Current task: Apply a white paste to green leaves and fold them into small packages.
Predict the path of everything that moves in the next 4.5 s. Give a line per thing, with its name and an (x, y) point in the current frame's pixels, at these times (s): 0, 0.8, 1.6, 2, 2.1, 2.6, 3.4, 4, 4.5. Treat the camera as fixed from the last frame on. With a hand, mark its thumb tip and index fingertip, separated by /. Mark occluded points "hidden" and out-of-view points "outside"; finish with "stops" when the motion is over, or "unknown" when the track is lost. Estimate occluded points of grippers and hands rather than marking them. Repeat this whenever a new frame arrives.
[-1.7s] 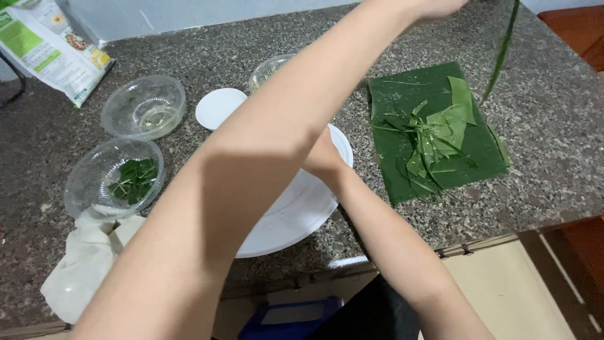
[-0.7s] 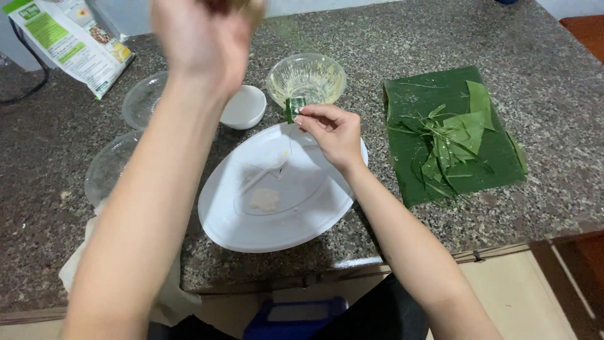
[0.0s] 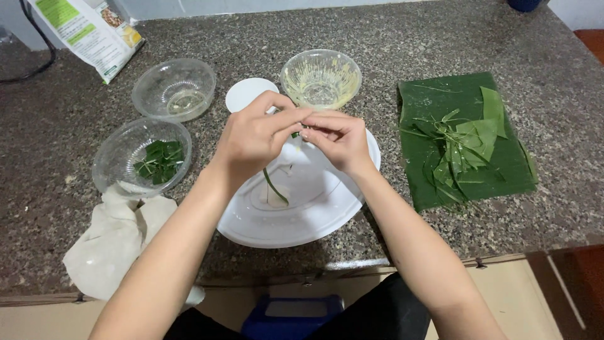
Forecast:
small folded green leaf package: (296, 131) (300, 122) (301, 120) (307, 118) (305, 118) (297, 127) (307, 115) (289, 142) (298, 126)
thin green leaf tying strip: (269, 179) (271, 177) (229, 196) (260, 191) (265, 190) (237, 215) (333, 135) (301, 126) (340, 130)
left hand: (295, 127)/(306, 110) (295, 129)/(299, 116) (212, 127)/(210, 131) (270, 198)/(272, 195) (269, 206)/(273, 202) (279, 148)/(283, 144) (273, 113)/(273, 99) (303, 115)/(311, 87) (292, 129)/(292, 114)
right hand: (307, 134)/(306, 121) (307, 133)/(306, 119) (310, 127)/(310, 112) (315, 125)/(318, 108) (315, 125)/(321, 103) (309, 131)/(310, 113) (315, 124)/(315, 110) (299, 144)/(298, 138) (311, 132)/(313, 125)

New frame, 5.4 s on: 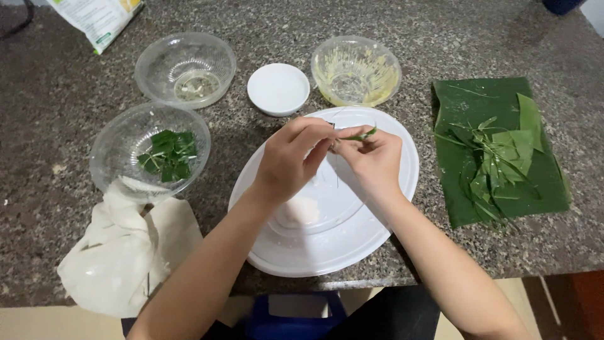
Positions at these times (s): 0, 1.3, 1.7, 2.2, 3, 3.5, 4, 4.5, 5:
small folded green leaf package: (332, 134) (329, 138) (328, 141) (329, 144) (328, 141) (325, 150) (327, 147) stops
thin green leaf tying strip: (355, 137) (338, 128) (329, 130) (331, 126) (329, 135) (329, 142) (329, 143) (327, 133) (326, 138)
left hand: (330, 142)/(332, 132) (328, 143)/(328, 130) (325, 140)/(322, 131) (326, 144)/(325, 139) (323, 140)/(324, 134) (323, 143)/(321, 136) (325, 149)/(325, 136) (324, 138)/(316, 129) (325, 142)/(319, 131)

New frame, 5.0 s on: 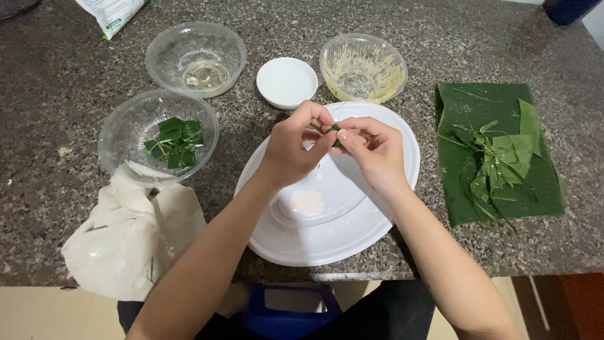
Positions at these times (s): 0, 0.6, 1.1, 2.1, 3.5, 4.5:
small folded green leaf package: (335, 136) (335, 141) (334, 138) (332, 131) (332, 124) (272, 91)
thin green leaf tying strip: (335, 130) (338, 138) (340, 132) (340, 126) (330, 119) (264, 85)
left hand: (334, 134)/(329, 123) (335, 137)/(339, 128) (329, 129)/(332, 126) (325, 120)/(327, 121) (320, 117)/(325, 111) (251, 86)/(255, 78)
right hand: (344, 134)/(340, 125) (347, 132)/(344, 132) (349, 133)/(346, 134) (358, 132)/(353, 135) (359, 134)/(355, 112) (418, 127)/(423, 68)

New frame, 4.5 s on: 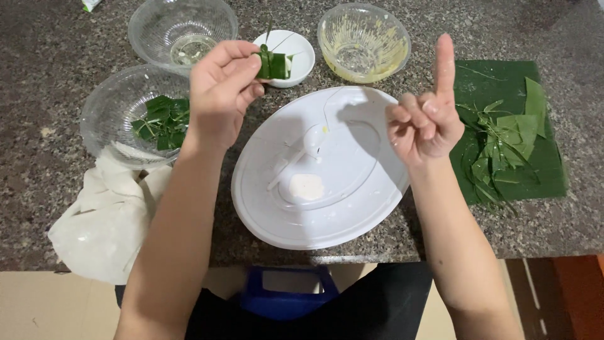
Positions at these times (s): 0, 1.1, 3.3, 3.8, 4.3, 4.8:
small folded green leaf package: (274, 65) (229, 59) hidden hidden hidden hidden
thin green leaf tying strip: (265, 59) (224, 58) hidden hidden hidden hidden
off-white cloth: (106, 217) (106, 217) hidden (178, 240) (65, 201) (73, 203)
white plastic spoon: (296, 158) (296, 158) (296, 158) (296, 158) (296, 158) (329, 150)
left hand: (251, 59)/(256, 50) (203, 58)/(202, 46) unknown
right hand: (430, 107)/(439, 42) (387, 91)/(407, 47) unknown

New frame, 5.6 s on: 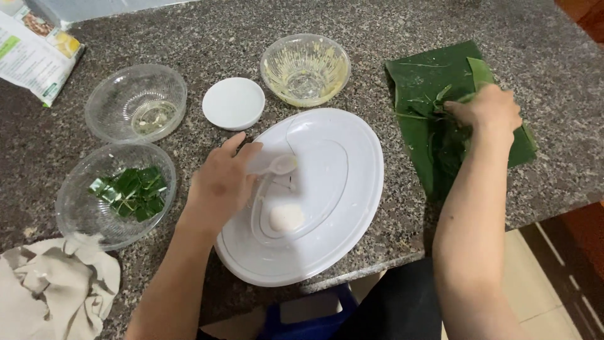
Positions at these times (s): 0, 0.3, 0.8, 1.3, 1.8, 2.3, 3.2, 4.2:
white plastic spoon: (269, 167) (266, 167) (263, 168) (260, 168) (217, 181) stops
green banana leaf wrapper piece: (462, 118) (460, 108) (462, 81) (503, 47) (248, 120) (252, 155) (238, 194) (255, 169)
torn green banana leaf scrap: hidden hidden hidden hidden hidden hidden (222, 102) (417, 98)
left hand: (253, 177)/(257, 144) (255, 178)/(255, 148) (258, 176)/(255, 150) (259, 175)/(254, 150) (284, 163)/(273, 137) (276, 157)/(268, 147) (218, 123)/(215, 133) (275, 178)/(269, 162)
right hand: (444, 110)/(479, 94) (461, 108)/(492, 100) (490, 62)/(495, 74) (539, 43)/(531, 52) (325, 106)/(320, 92) (292, 154)/(301, 144) (313, 149)/(314, 129) (295, 164)/(291, 154)

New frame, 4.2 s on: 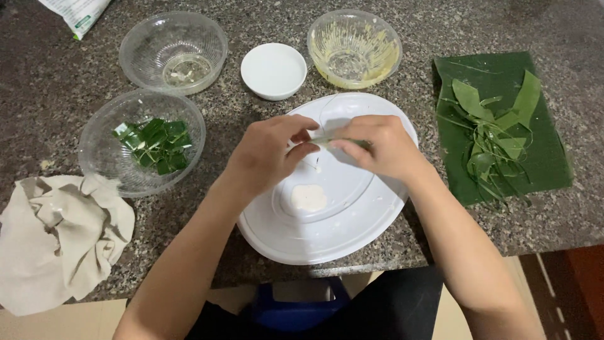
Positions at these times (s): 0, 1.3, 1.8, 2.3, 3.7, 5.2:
green banana leaf wrapper piece: (335, 142) (332, 118) (333, 116) (332, 115) (324, 119) (312, 127)
piece of white dough: (309, 198) (318, 198) (317, 189) (316, 188) (321, 130) (315, 134)
left hand: (314, 157)/(311, 139) (308, 200)/(315, 185) (308, 175)/(310, 176) (311, 204)/(317, 179) (324, 138)/(327, 118) (316, 133)/(308, 103)
right hand: (336, 146)/(334, 135) (339, 120)/(332, 133) (338, 117)/(332, 132) (338, 116)/(331, 131) (338, 116)/(317, 133) (324, 134)/(314, 142)

